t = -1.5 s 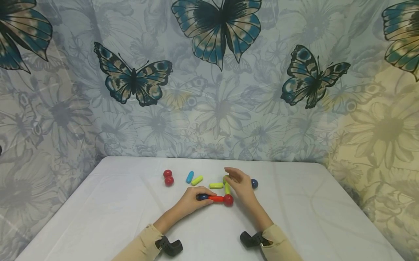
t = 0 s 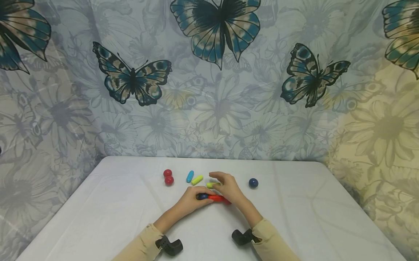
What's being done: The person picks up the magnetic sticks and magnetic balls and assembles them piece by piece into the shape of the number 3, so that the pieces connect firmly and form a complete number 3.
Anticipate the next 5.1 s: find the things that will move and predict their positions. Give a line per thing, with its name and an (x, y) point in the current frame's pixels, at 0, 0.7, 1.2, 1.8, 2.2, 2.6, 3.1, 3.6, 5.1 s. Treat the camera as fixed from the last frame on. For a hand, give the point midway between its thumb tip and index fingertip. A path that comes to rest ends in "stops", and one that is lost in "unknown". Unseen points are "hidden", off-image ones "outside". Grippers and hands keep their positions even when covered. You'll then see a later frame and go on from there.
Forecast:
yellow-green magnetic stick: (212, 186) (212, 185) (212, 185) (213, 180) (215, 174) (221, 169) (225, 165) (227, 165) (227, 168)
right hand: (216, 181) (216, 184) (216, 184) (218, 179) (220, 173) (226, 168) (232, 164) (235, 165) (234, 168)

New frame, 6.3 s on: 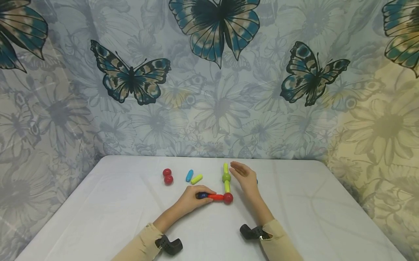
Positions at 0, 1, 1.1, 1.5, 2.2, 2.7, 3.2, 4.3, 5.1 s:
dark blue magnetic ball: (253, 182) (253, 182) (253, 182) (253, 182) (251, 182) (250, 182) (250, 181) (250, 178) (247, 176)
right hand: (237, 166) (250, 167) (252, 167) (256, 170) (252, 176) (251, 179) (251, 179) (251, 176) (251, 172)

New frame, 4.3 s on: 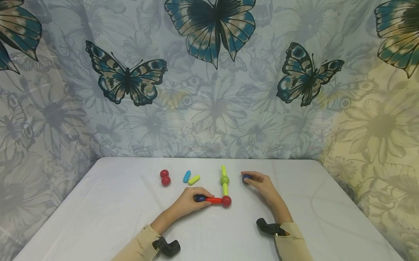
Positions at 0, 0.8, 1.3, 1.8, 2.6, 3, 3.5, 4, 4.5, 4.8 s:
dark blue magnetic ball: (247, 178) (245, 176) (239, 174) (235, 170) (229, 164) (227, 163) stops
right hand: (249, 176) (249, 173) (244, 171) (239, 167) (235, 161) (233, 160) (231, 159) stops

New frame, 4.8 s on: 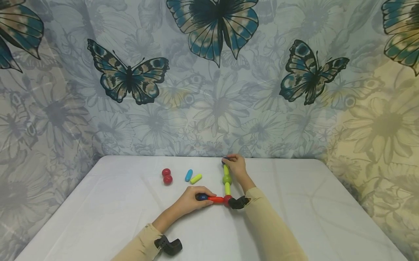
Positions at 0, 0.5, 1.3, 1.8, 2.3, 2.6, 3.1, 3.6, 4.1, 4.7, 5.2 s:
yellow-green magnetic stick: (196, 178) (196, 178) (196, 178) (196, 178) (196, 178) (196, 178) (195, 179) (197, 181) (199, 186) (202, 185) (205, 183)
left hand: (219, 200) (220, 200) (219, 200) (220, 200) (220, 200) (219, 194) (204, 178) (205, 182) (207, 186) (210, 186) (214, 183)
right hand: (231, 158) (230, 160) (230, 161) (233, 164) (232, 170) stops

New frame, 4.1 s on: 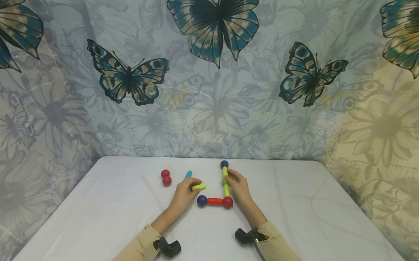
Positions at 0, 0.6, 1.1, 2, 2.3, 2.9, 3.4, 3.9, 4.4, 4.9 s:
yellow-green magnetic stick: (198, 187) (201, 186) (205, 184) (213, 181) stops
left hand: (207, 187) (209, 187) (213, 184) (220, 181) (222, 180) (222, 181) (221, 181) (211, 177) (190, 171) (174, 168)

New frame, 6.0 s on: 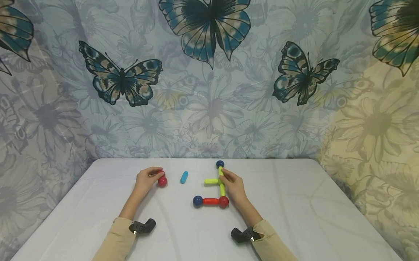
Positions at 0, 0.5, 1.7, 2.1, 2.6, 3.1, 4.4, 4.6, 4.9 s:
red magnetic ball: (160, 173) (161, 170) (192, 178) (197, 179) stops
left hand: (167, 171) (169, 167) (200, 176) (205, 177) (207, 179) (207, 179) (191, 176) stops

